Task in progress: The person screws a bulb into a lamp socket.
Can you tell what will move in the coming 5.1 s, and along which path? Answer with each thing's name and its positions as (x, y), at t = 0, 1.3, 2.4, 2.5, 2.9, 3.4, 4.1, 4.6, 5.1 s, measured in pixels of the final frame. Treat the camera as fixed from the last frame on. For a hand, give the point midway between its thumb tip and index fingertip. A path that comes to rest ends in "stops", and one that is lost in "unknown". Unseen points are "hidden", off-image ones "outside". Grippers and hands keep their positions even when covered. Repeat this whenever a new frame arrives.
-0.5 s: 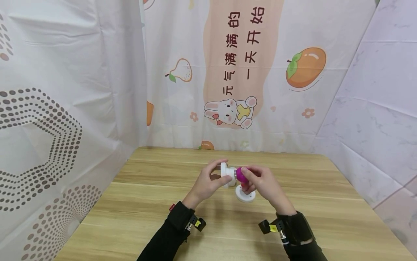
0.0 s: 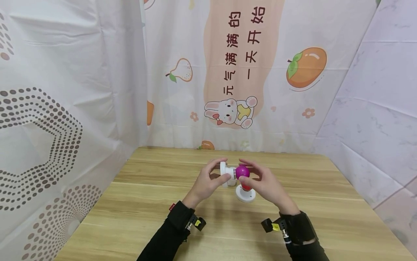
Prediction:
magenta light bulb: (242, 173) (243, 173) (243, 174) (243, 174) (243, 175) (243, 174) (238, 164) (236, 161) (231, 161)
right hand: (243, 171) (243, 176) (243, 175) (243, 175) (243, 174) (242, 172) (231, 182) (229, 178) (229, 177)

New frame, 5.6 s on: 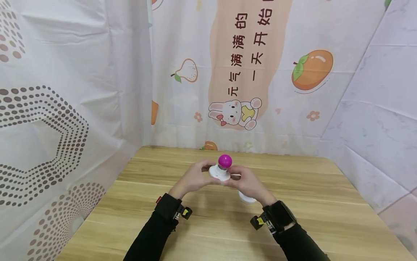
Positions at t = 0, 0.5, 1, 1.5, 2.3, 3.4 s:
magenta light bulb: (225, 162) (217, 169) (215, 175) (214, 181) (210, 186) (211, 178)
white square lamp socket: (220, 173) (214, 180) (213, 186) (212, 192) (210, 196) (211, 188)
left hand: (224, 175) (220, 181) (218, 190) (216, 198) (214, 200) (214, 191)
right hand: (226, 180) (221, 188) (221, 195) (219, 200) (219, 202) (223, 193)

